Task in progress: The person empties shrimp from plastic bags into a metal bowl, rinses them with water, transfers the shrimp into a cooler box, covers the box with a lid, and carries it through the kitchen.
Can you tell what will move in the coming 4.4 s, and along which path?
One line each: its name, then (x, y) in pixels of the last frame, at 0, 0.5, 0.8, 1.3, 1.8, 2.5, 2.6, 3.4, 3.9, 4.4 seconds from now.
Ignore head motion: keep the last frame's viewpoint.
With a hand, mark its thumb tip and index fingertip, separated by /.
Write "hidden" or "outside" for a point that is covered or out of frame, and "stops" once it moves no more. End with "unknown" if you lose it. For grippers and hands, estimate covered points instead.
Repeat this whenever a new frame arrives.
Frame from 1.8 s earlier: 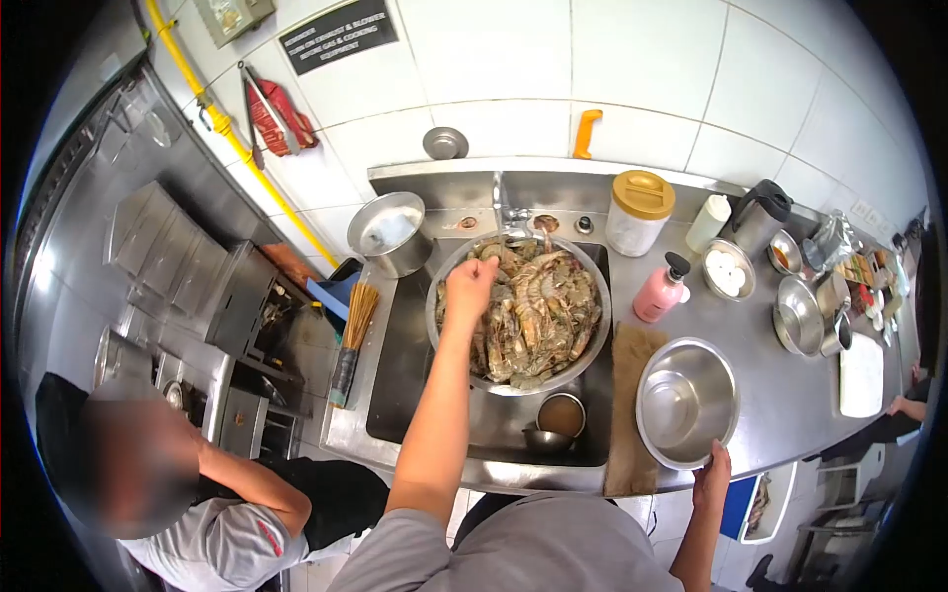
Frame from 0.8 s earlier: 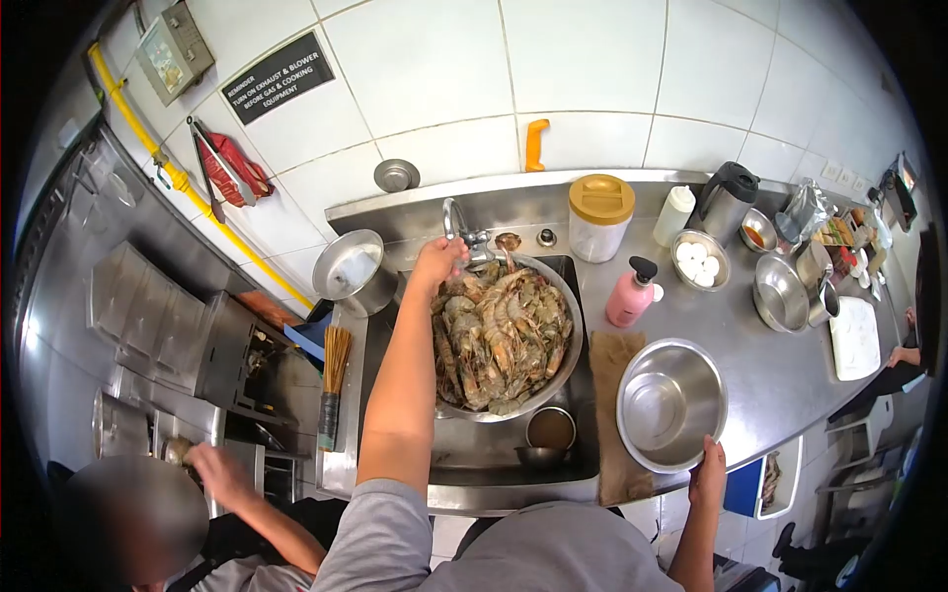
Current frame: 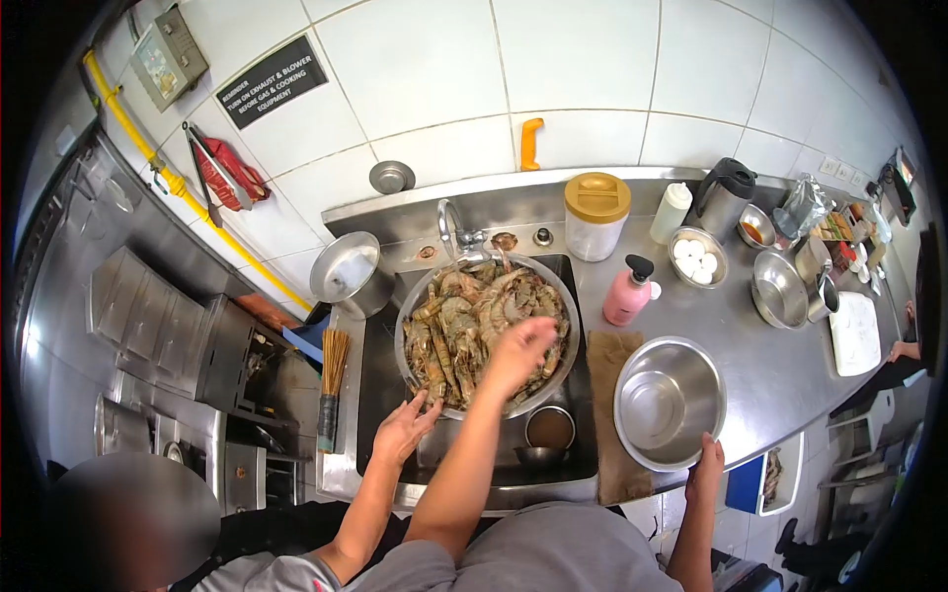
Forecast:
large steel mixing bowl: (670, 403) (671, 401) (665, 402) (705, 382) (719, 360) (710, 350) (714, 347) (780, 299) stops
steel strainer bowl: (779, 289) (779, 289) (779, 289) (779, 289) (779, 289) (783, 307) (792, 305) (788, 327) (793, 280) (793, 280)
left hand: (552, 330)/(553, 322) (547, 415)/(552, 401) (495, 397)/(503, 383) (498, 400)/(508, 392) (546, 445)/(556, 435) (696, 384)/(671, 365) (701, 377)/(677, 358) (759, 365)/(742, 335) (700, 424)/(699, 407) (673, 442)/(673, 430)
right hand: (707, 431)/(699, 427) (708, 432)/(702, 427) (708, 434)/(705, 431) (742, 429)/(738, 424) (776, 387)/(769, 382) (781, 341)/(785, 341) (790, 353)/(794, 350) (797, 374)/(807, 367) (758, 386)/(754, 380) (750, 409)/(746, 405)

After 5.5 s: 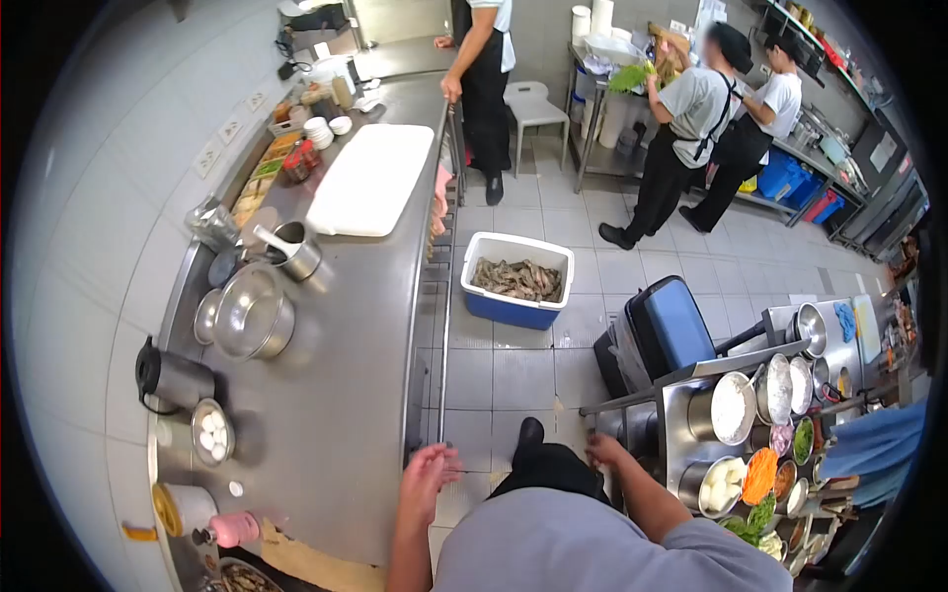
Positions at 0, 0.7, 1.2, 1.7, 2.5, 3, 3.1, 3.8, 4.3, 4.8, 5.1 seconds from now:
blue and white cooler box: (517, 281) (517, 281) (517, 281) (519, 271) (537, 227) stops
white cooler lid: (372, 179) (372, 179) (372, 179) (372, 179) (372, 179) (372, 180) (369, 193) (401, 129) (558, 150) (567, 268) (553, 273)
left hand: (439, 456)/(444, 445) (485, 314)/(479, 317) (467, 277)/(457, 273) (471, 278)/(459, 276) (526, 248)/(521, 242) (340, 153)/(329, 154) (330, 155)/(319, 163) (370, 93)/(353, 96) (508, 126)/(496, 127) (545, 249)/(535, 244) (538, 252)/(528, 253)
right hand: (583, 445)/(586, 439) (588, 328)/(591, 323) (586, 312)/(597, 309) (561, 292)/(574, 290) (559, 314)/(560, 318) (440, 145)/(435, 154) (418, 153)/(414, 164) (440, 128)/(442, 142) (594, 135)/(599, 133) (558, 243)/(549, 234) (571, 260)/(587, 251)

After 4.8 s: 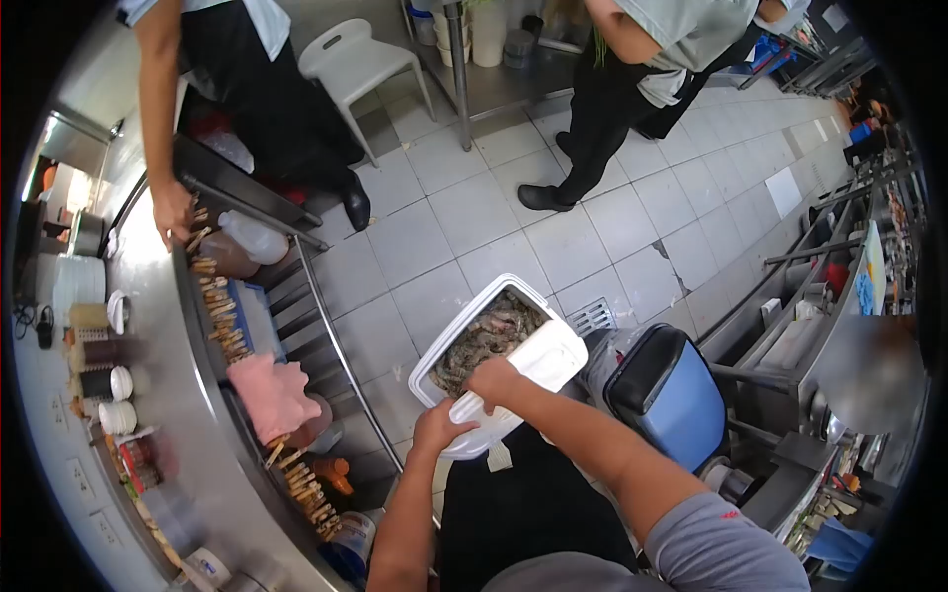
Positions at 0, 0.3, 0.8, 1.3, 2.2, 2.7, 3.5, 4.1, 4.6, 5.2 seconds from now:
blue and white cooler box: (483, 343) (483, 343) (483, 343) (483, 343) (502, 350) (510, 353) (578, 300) (616, 271) (665, 240) (732, 199)
white cooler lid: (515, 385) (494, 362) (496, 356) (498, 358) (501, 360) (498, 357) (564, 310) (602, 286) (643, 253) (715, 212)
left hand: (479, 425)/(456, 402) (463, 374)/(449, 365) (458, 353)/(437, 335) (465, 358)/(444, 336) (454, 368)/(435, 357) (483, 424)/(469, 413) (481, 319)/(485, 330) (565, 279)/(540, 260) (620, 236)/(597, 217) (708, 198)/(685, 183)
right hand: (494, 408)/(472, 385) (519, 380)/(536, 345) (517, 378)/(535, 378) (523, 380)/(541, 382) (522, 412)/(542, 403) (504, 389)/(504, 389) (591, 273)/(593, 280) (587, 309)/(620, 337) (642, 269)/(666, 297) (723, 223)/(741, 245)

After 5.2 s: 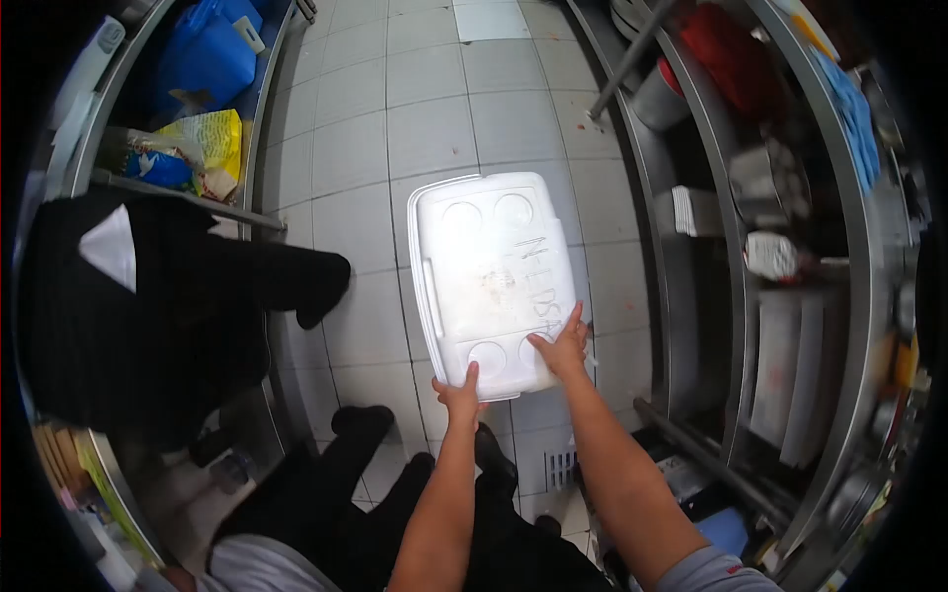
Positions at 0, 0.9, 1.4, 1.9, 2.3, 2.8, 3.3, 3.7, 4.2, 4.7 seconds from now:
blue and white cooler box: (492, 287) (436, 22) outside outside outside outside outside outside outside outside
white cooler lid: (499, 284) (441, 16) outside outside outside outside outside outside outside outside
left hand: (476, 362)/(436, 374) (417, 46)/(383, 61) outside outside outside outside outside outside outside outside
right hand: (530, 337)/(584, 300) (460, 28)/(500, 16) outside outside outside outside outside outside outside outside

